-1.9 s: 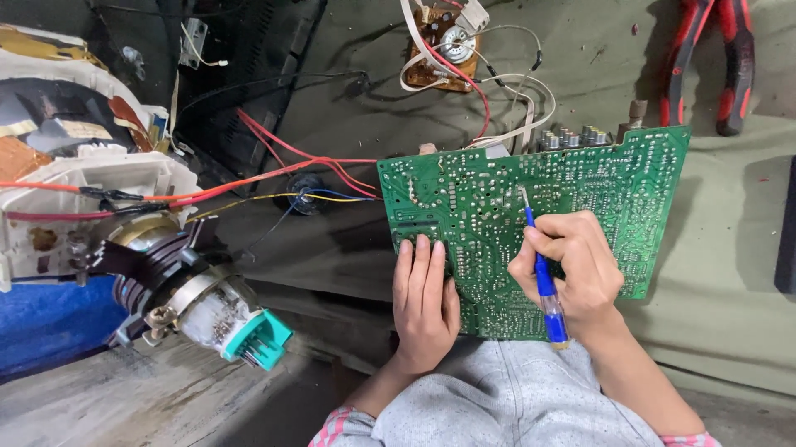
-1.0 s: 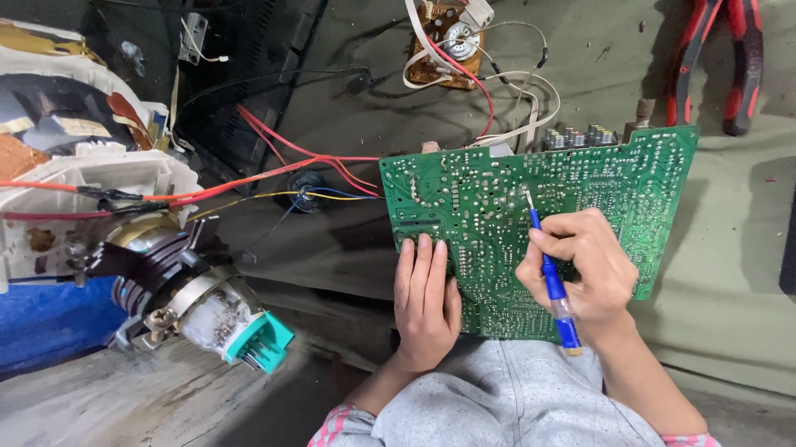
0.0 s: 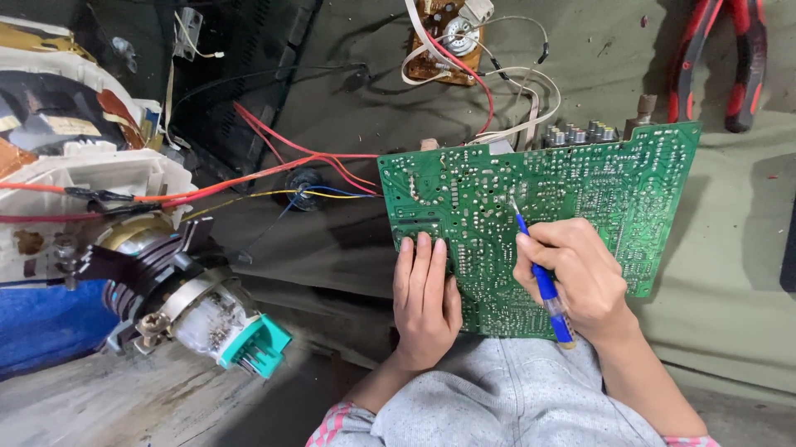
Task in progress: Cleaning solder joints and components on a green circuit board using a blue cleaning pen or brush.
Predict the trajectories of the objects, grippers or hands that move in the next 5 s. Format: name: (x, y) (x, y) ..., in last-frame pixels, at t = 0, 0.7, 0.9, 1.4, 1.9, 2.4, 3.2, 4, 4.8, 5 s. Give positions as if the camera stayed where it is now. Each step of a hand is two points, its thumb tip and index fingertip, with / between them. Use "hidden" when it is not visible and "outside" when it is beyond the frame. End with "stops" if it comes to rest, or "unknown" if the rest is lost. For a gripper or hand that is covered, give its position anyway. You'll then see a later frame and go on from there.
blue tester screwdriver: (544, 278) (527, 277) (526, 281) (525, 277) (524, 279) (526, 272) (531, 276) (532, 270) (545, 271) (556, 270)
right hand: (522, 238)/(524, 248) (514, 232)/(515, 250) (514, 233)/(515, 252) (510, 226)/(515, 252) (513, 229)/(514, 252) (512, 225)/(513, 248) (513, 228)/(518, 247) (515, 224)/(518, 242) (521, 225)/(522, 243) (523, 227)/(526, 236)

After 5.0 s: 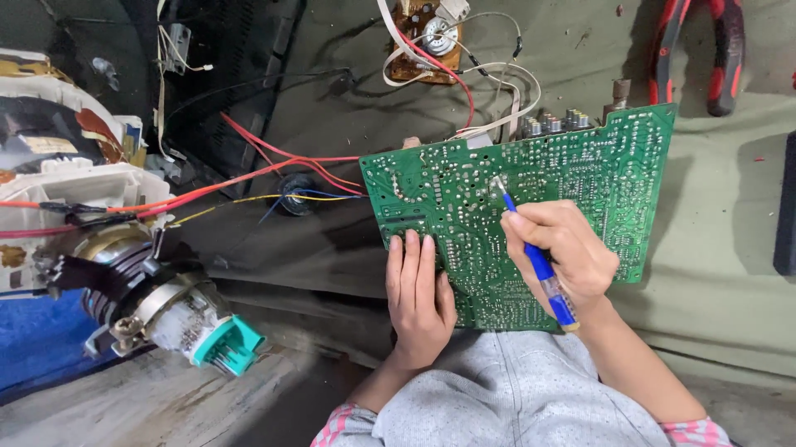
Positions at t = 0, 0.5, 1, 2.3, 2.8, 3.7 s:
blue tester screwdriver: (537, 260) (544, 262) (514, 272) (535, 272) stops
right hand: (503, 219)/(506, 227) (512, 234)/(508, 232) (499, 234)/(501, 248) (517, 231)/(532, 251) (517, 229)/(526, 253) (512, 228)/(521, 253)

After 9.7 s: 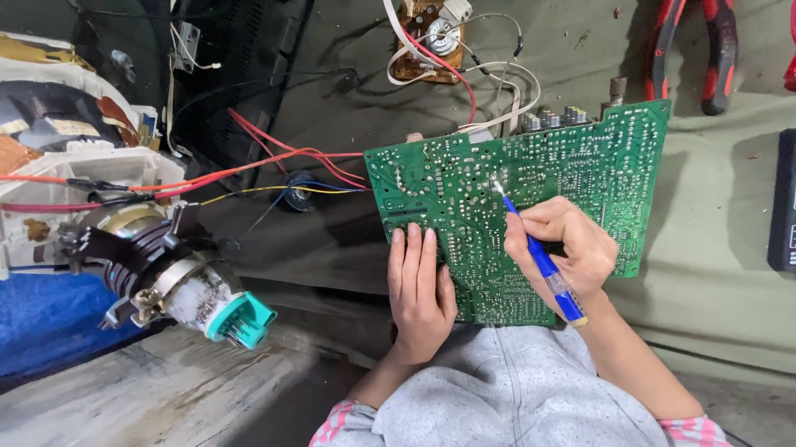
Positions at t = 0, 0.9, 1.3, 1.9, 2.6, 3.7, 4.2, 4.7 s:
blue tester screwdriver: (540, 257) (536, 257) (527, 255) (497, 259) (495, 258) (495, 257) (498, 259) (548, 257)
right hand: (510, 211)/(528, 237) (510, 212)/(527, 237) (504, 215)/(514, 234) (490, 219)/(493, 236) (491, 218)/(492, 235) (491, 218)/(492, 233) (492, 222)/(496, 241) (509, 219)/(527, 236)

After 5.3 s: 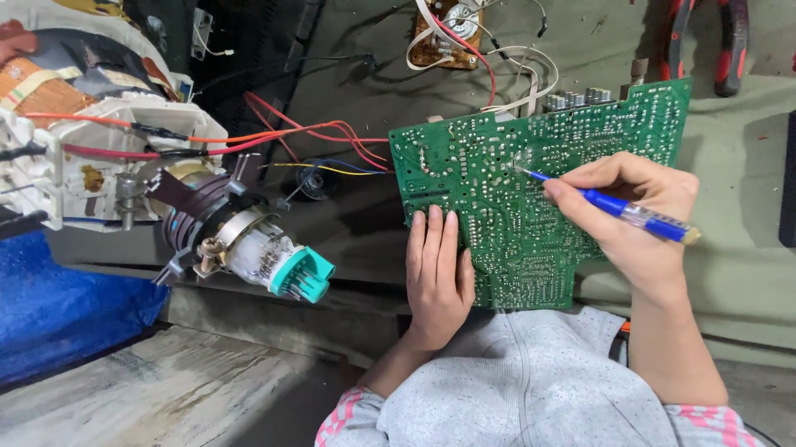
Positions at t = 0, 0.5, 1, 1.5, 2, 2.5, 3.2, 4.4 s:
blue tester screwdriver: (609, 205) (617, 204) (610, 206) (584, 234) (551, 240) (557, 243) (560, 233) (564, 230)
right hand: (550, 181)/(566, 188) (550, 178)/(575, 189) (549, 177)/(567, 187) (550, 183)/(569, 222) (532, 186)/(542, 212) (533, 189)/(546, 217) (529, 185)/(546, 206) (540, 181)/(553, 202)

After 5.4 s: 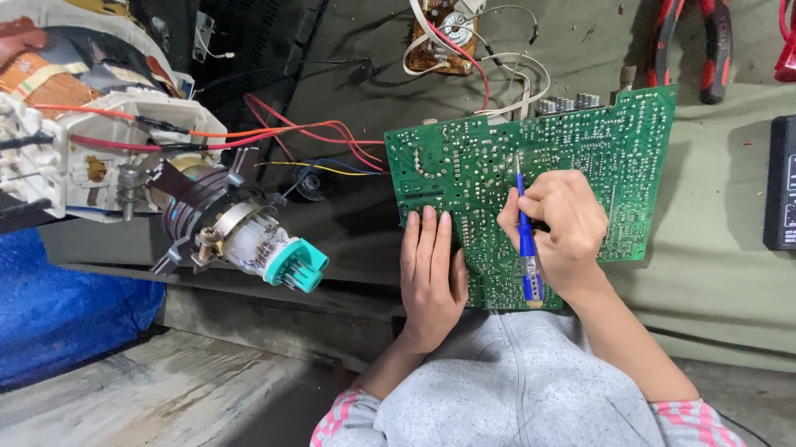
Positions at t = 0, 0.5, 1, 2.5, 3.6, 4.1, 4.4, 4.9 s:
blue tester screwdriver: (526, 236) (535, 232) (539, 228) (596, 246) (552, 255) stops
left hand: (458, 250)/(447, 215) (459, 249)/(449, 215) (457, 249)/(448, 216) (510, 302)/(518, 277) (509, 286)/(518, 265) stops
right hand: (521, 187)/(523, 207) (527, 180)/(529, 203) (530, 177)/(533, 199) (559, 192)/(583, 215) (531, 200)/(540, 230) stops

